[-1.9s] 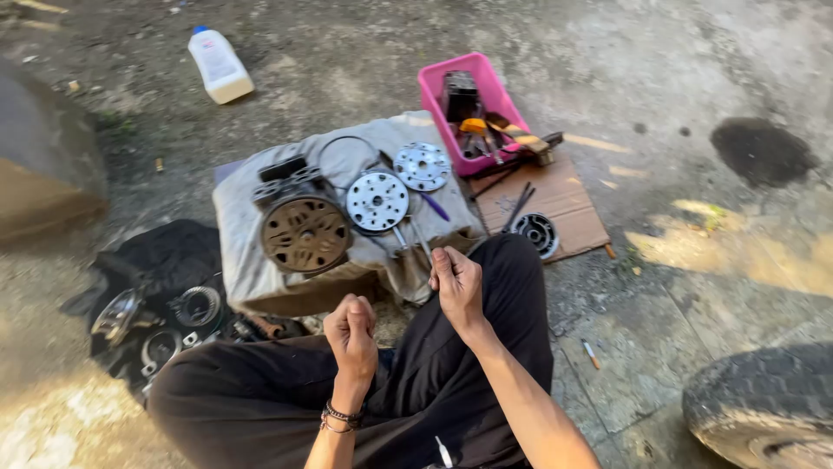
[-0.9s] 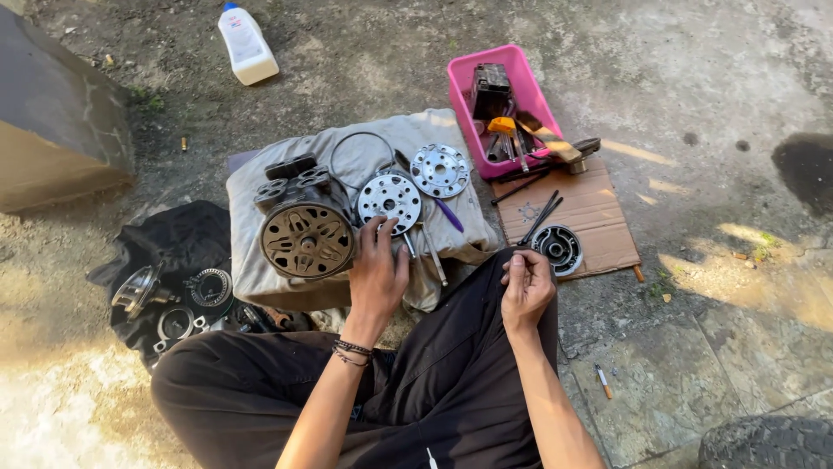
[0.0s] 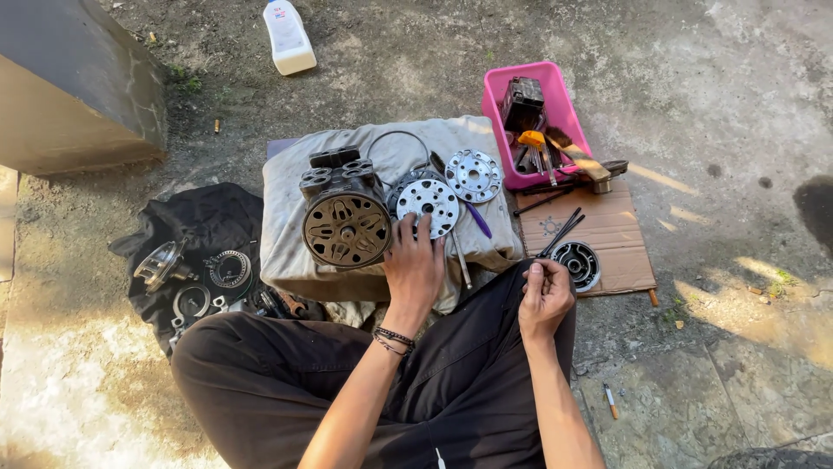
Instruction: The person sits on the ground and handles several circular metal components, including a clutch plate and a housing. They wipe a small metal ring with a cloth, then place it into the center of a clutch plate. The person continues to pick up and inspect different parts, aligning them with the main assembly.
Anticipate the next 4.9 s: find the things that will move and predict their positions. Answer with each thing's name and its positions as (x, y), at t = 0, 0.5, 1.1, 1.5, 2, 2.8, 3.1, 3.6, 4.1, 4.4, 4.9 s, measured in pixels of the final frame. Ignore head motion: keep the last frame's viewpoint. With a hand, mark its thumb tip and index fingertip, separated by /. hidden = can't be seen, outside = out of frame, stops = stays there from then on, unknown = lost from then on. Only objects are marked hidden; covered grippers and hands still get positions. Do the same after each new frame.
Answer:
round perforated metal plate: (427, 208) (453, 207) (466, 210) (466, 210) (466, 210) (466, 210) (466, 210) (470, 213) (465, 255) (410, 291) (399, 337)
left hand: (441, 237)/(429, 216) (452, 242)/(460, 232) (425, 238)/(412, 201) (437, 232)/(400, 198) (433, 232)/(409, 205) (439, 241)/(413, 202) (455, 228)/(431, 196) (461, 220)/(447, 208) (451, 275)/(446, 272) (406, 321)/(398, 305) (385, 329)/(386, 318)
right hand: (538, 265)/(536, 263) (536, 265)/(534, 263) (536, 264)/(533, 263) (537, 264)/(533, 263) (537, 263)/(533, 263) (535, 264)/(530, 263) (531, 263)/(529, 262) (531, 263)/(527, 262) (480, 283)/(476, 276) (445, 296)/(442, 296) (424, 328)/(422, 328)

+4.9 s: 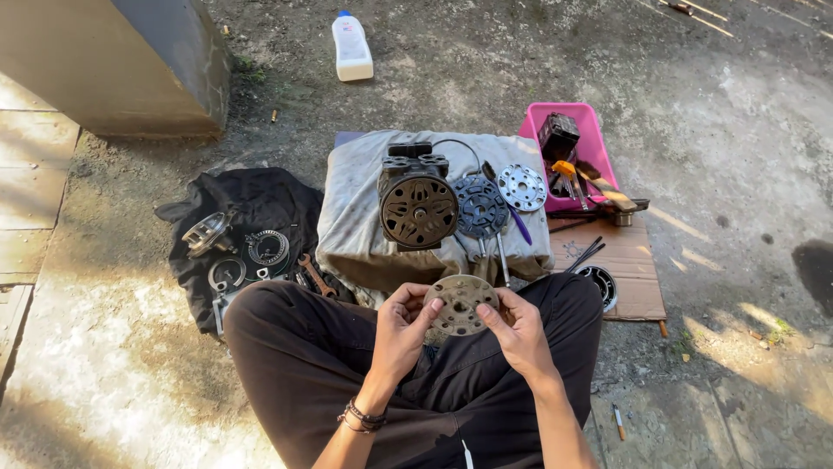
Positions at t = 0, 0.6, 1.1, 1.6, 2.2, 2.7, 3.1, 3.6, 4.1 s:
round perforated metal plate: (461, 306) (467, 307) (460, 296) (461, 309) (468, 310) (454, 317) (452, 319) (444, 309) (429, 295)
left hand: (441, 301)/(440, 293) (444, 304)/(443, 295) (434, 300)/(431, 288) (442, 328)/(434, 307) (444, 316)/(450, 311) (443, 321)/(447, 315) (438, 323)/(445, 316) (434, 318)/(435, 301) (427, 301)/(422, 297)
right hand: (477, 305)/(473, 306) (490, 310)/(488, 299) (487, 311)/(486, 292) (487, 323)/(485, 306) (495, 315)/(493, 293) (478, 326)/(477, 298) (475, 330)/(475, 300) (471, 325)/(470, 298) (459, 309)/(459, 292)

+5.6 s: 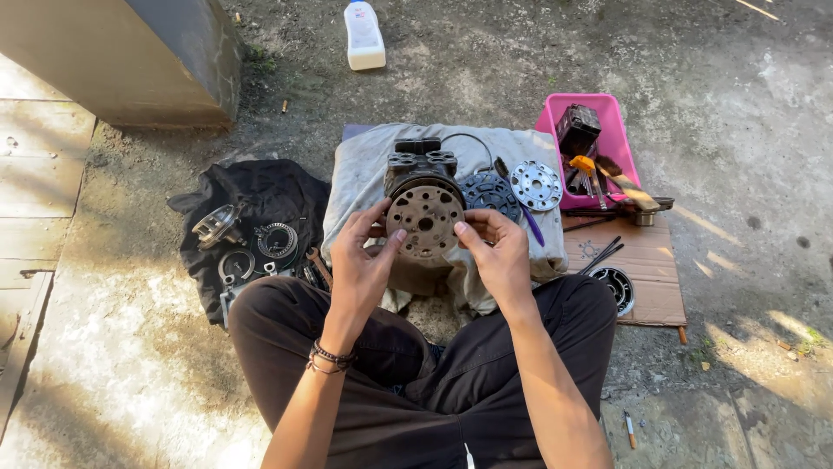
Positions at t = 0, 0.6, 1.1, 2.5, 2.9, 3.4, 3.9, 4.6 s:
round perforated metal plate: (426, 223) (427, 216) (429, 223) (435, 251) (432, 250) (433, 227) (432, 212) (432, 212)
left hand: (401, 231)/(386, 198) (392, 225)/(389, 200) (395, 230)/(390, 207) (403, 261)/(401, 235) (401, 254)/(398, 237) (399, 236)/(395, 221) (399, 221)/(393, 203) (397, 219)/(391, 201)
right hand: (459, 227)/(461, 220) (458, 222)/(464, 214) (461, 231)/(469, 222) (473, 242)/(470, 235) (469, 243)/(467, 232) (468, 227)/(469, 222) (468, 216)/(470, 213) (466, 217)/(471, 214)

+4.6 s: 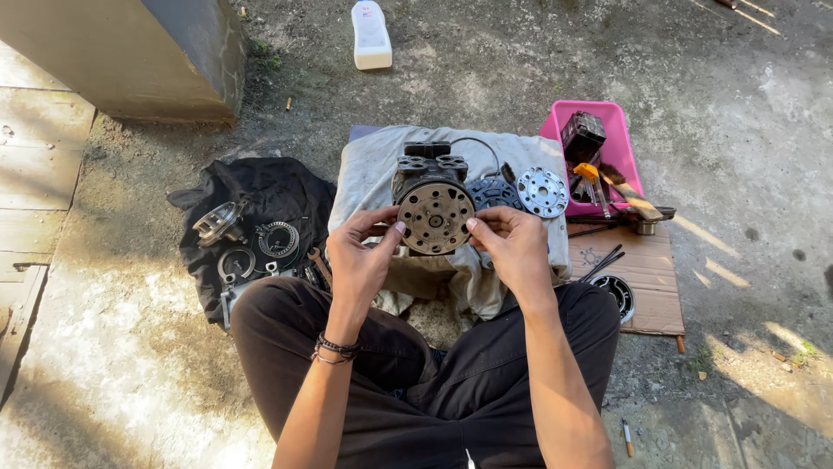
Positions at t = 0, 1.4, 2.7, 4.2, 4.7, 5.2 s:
small star-shaped metal piece: (588, 257) (588, 257) (588, 257) (588, 257) (599, 242) (582, 294)
left hand: (400, 225)/(395, 206) (401, 228)/(392, 213) (402, 224)/(402, 219) (622, 275)/(623, 268) (630, 279)/(629, 269) (521, 303)/(517, 299)
right hand: (470, 224)/(474, 220) (473, 226)/(476, 223) (474, 225)/(476, 226) (588, 252)/(599, 245) (591, 244)/(598, 242) (592, 292)/(587, 290)

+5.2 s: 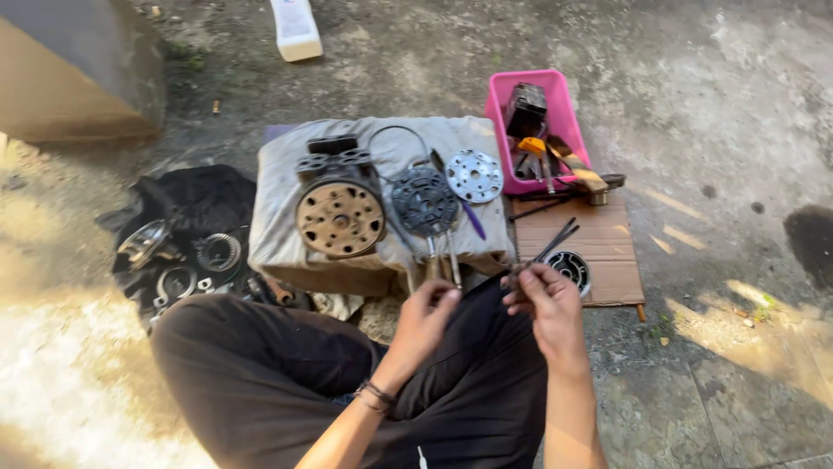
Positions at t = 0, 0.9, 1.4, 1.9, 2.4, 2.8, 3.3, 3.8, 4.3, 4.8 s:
small star-shaped metal piece: (515, 278) (445, 311) (428, 315) (413, 319) (397, 322) hidden hidden hidden (424, 321) (405, 314)
light grey cloth: (381, 208) (385, 231) (368, 240) (366, 240) (370, 243) (374, 239) (369, 243) (373, 242) (377, 238) (359, 248)
left hand: (454, 294)/(455, 291) (388, 298)/(387, 301) (380, 329)/(398, 326) (395, 331)/(405, 331) (393, 323)/(397, 333) (391, 320)/(392, 329) (391, 316)/(396, 339) (388, 312)/(402, 326) (379, 309)/(392, 313) (394, 320)/(386, 341)
right hand: (525, 274)/(521, 273) (447, 324)/(446, 302) (405, 342)/(393, 320) (412, 352)/(399, 323) (407, 325)/(410, 321) (415, 318)/(419, 326) (408, 319)/(404, 327) (409, 315)/(405, 326) (423, 320)/(417, 331) (411, 314)/(407, 321)

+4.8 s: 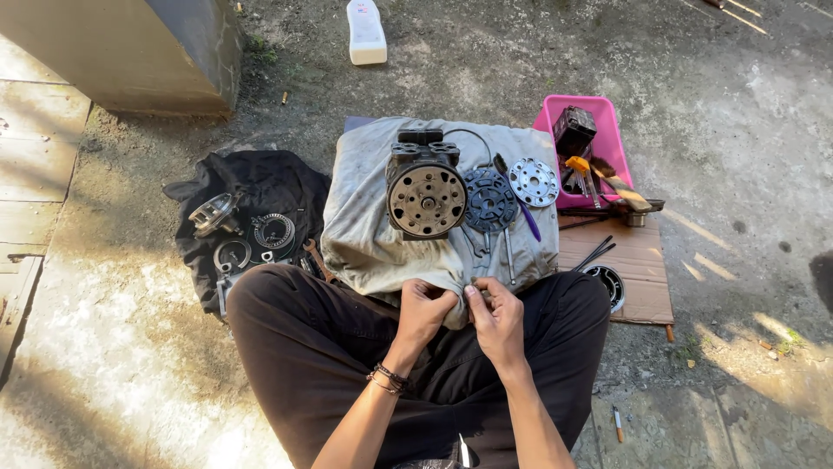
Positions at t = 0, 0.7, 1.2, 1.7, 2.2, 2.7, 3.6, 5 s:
left hand: (459, 289)/(451, 307) (452, 292)/(449, 309) (462, 298)/(455, 315) (445, 281)/(453, 314) (466, 298)/(462, 319) (445, 292)/(445, 314) (445, 283)/(446, 310) (454, 271)/(455, 293)
right hand: (469, 289)/(464, 295) (468, 288)/(465, 292) (484, 277)/(476, 283) (476, 281)/(471, 287) (480, 281)/(473, 291) (472, 280)/(469, 293) (470, 282)/(464, 291) (472, 282)/(464, 298)

